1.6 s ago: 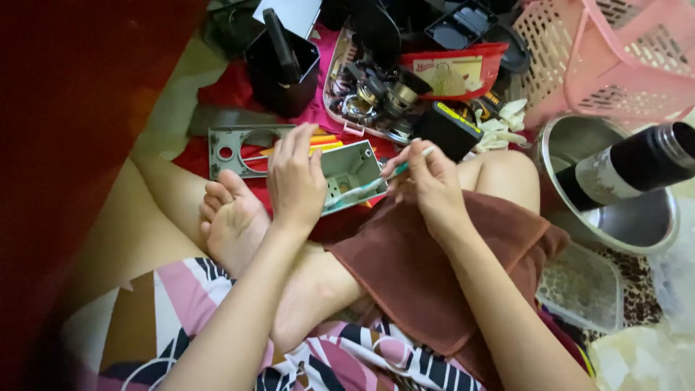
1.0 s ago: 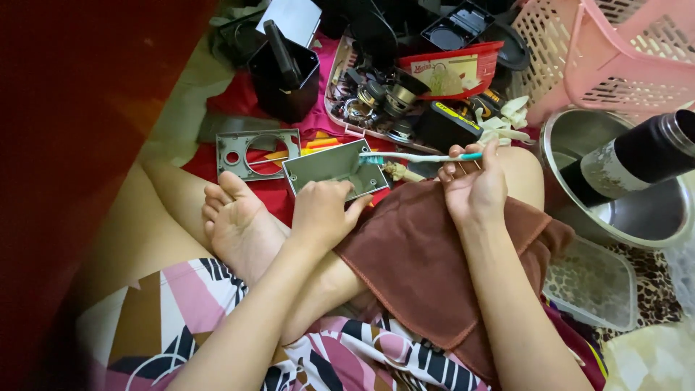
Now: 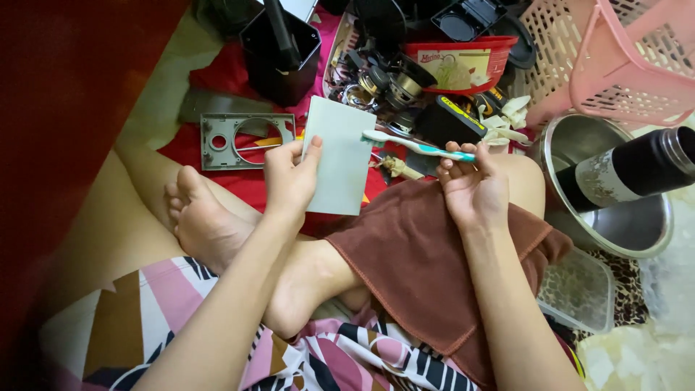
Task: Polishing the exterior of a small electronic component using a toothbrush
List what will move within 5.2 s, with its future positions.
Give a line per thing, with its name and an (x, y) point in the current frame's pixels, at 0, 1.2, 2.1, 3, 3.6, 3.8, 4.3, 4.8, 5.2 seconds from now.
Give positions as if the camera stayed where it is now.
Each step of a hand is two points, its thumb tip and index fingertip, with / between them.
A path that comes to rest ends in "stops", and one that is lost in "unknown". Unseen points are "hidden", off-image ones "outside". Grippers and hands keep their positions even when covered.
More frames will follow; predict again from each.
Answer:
gray plastic speaker casing: (337, 155) (325, 170) (328, 173) (338, 172) (330, 105) (321, 85) (327, 86) (334, 98) (336, 91)
teal and white toothbrush: (428, 150) (391, 159) (393, 156) (444, 157) (506, 163) stops
left hand: (315, 140)/(324, 155) (300, 145)/(305, 152) (303, 146)/(308, 154) (341, 141)/(338, 146) (364, 95)/(348, 94) (357, 69)/(338, 75) (363, 62)/(344, 74) (369, 87)/(334, 77) (368, 78)/(332, 57)
right hand: (491, 141)/(471, 146) (447, 114)/(427, 141) (453, 119)/(433, 142) (516, 123)/(486, 142) (582, 156)/(544, 163) (574, 154)/(538, 160) (571, 158)/(539, 162) stops

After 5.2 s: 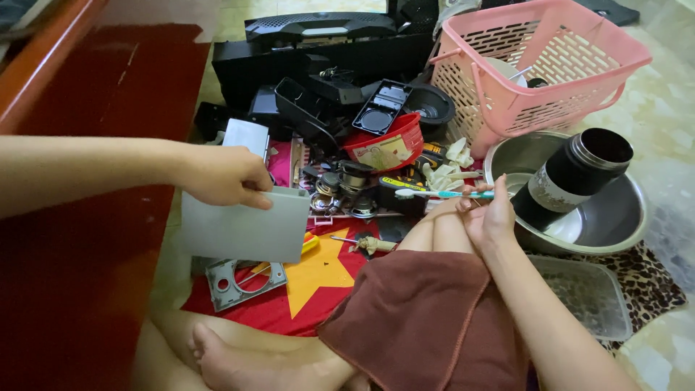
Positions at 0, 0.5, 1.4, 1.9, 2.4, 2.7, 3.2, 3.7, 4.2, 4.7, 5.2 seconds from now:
gray plastic speaker casing: (244, 225) (257, 220) (323, 251) (304, 269) (307, 271) (300, 262) (299, 261) (291, 260) stops
teal and white toothbrush: (451, 194) (448, 195) (410, 197) (368, 231) (362, 225) (363, 212) (355, 223) (349, 227) (345, 230) (347, 220) (343, 228)
left hand: (270, 202)/(229, 207) (277, 196)/(257, 207) (307, 225)/(312, 234) (285, 252)/(292, 253) (287, 253)/(295, 252) (271, 251)/(282, 250) (269, 251)/(281, 251) (262, 251)/(272, 252) stops
right hand: (508, 172)/(481, 187) (508, 171)/(479, 186) (474, 177)/(441, 188) (415, 197)/(403, 224) (395, 186)/(374, 205) (389, 184)/(377, 196) (381, 190)/(365, 206) (372, 194)/(359, 208) (369, 199)/(357, 213) (368, 201)/(361, 207) (361, 205)/(353, 210)

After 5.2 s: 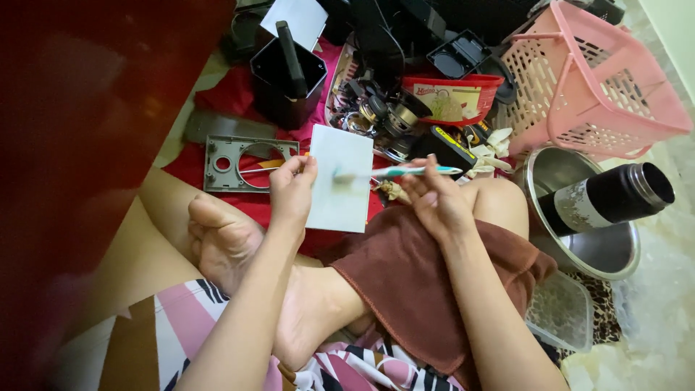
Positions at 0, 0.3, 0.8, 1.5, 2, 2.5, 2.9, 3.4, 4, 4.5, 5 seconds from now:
right hand: (432, 156)/(417, 158) (435, 156)/(420, 159) (427, 161)/(410, 165) (428, 160)/(411, 166) (437, 155)/(419, 161) (444, 156)/(425, 161) (429, 158)/(409, 164) (436, 154)/(416, 158) (428, 154)/(412, 157) (441, 150)/(425, 159) (454, 151)/(429, 159)

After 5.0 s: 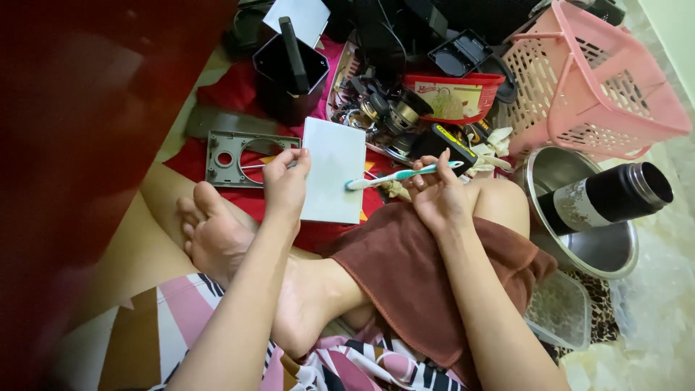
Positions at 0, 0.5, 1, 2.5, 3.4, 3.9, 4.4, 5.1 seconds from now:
teal and white toothbrush: (405, 174) (391, 178) (390, 182) (389, 177) (391, 176) (394, 173) (391, 176) (384, 183)
right hand: (452, 150)/(427, 157) (427, 151)/(411, 152) (439, 147)/(419, 157) (442, 149)/(418, 158) (446, 149)/(420, 157) (449, 150)/(423, 156) (445, 149)/(419, 161) (435, 150)/(408, 164)

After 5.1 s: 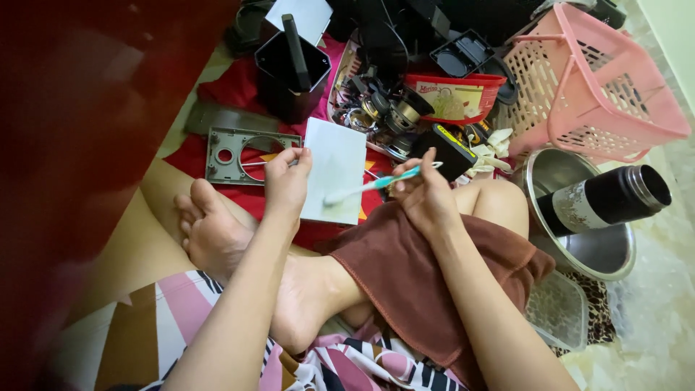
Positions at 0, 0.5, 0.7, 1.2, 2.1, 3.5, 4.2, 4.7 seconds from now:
gray plastic speaker casing: (332, 172) (333, 173) (331, 172) (332, 171) (327, 181) stops
teal and white toothbrush: (384, 182) (388, 174) (387, 174) (382, 180) (384, 170) (393, 171) (392, 173) (387, 176)
right hand: (436, 150)/(409, 164) (441, 150)/(415, 159) (440, 149)/(414, 159) (431, 149)/(405, 162) (437, 145)/(408, 158) (445, 146)/(422, 160) (443, 147)/(423, 161) (437, 144)/(417, 160)

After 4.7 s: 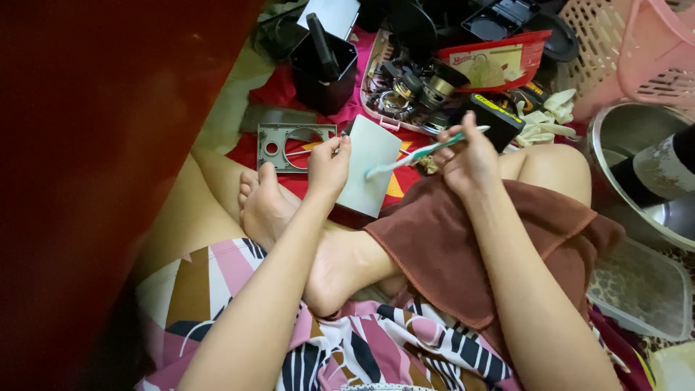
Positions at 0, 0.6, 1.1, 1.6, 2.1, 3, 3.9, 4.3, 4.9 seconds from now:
gray plastic speaker casing: (367, 168) (365, 168) (367, 169) (367, 171) (367, 170) (366, 171) (371, 171) (374, 169) (380, 182)
teal and white toothbrush: (427, 151) (425, 151) (427, 152) (438, 140) (420, 155) (418, 152) (428, 149) (451, 146) (456, 148)
left hand: (348, 138)/(354, 144) (346, 138)/(353, 144) (348, 138)/(354, 146) (346, 140)/(354, 149) (347, 139)/(356, 146) (345, 140)/(352, 147) (362, 144)/(364, 150) (374, 143)/(375, 147) (381, 155)/(382, 160)
right hand: (476, 109)/(455, 129) (473, 110)/(453, 131) (473, 115)/(461, 132) (488, 115)/(475, 127) (466, 113)/(448, 131) (467, 115)/(446, 133) (483, 113)/(456, 132) (507, 110)/(478, 127) (512, 114)/(483, 129)

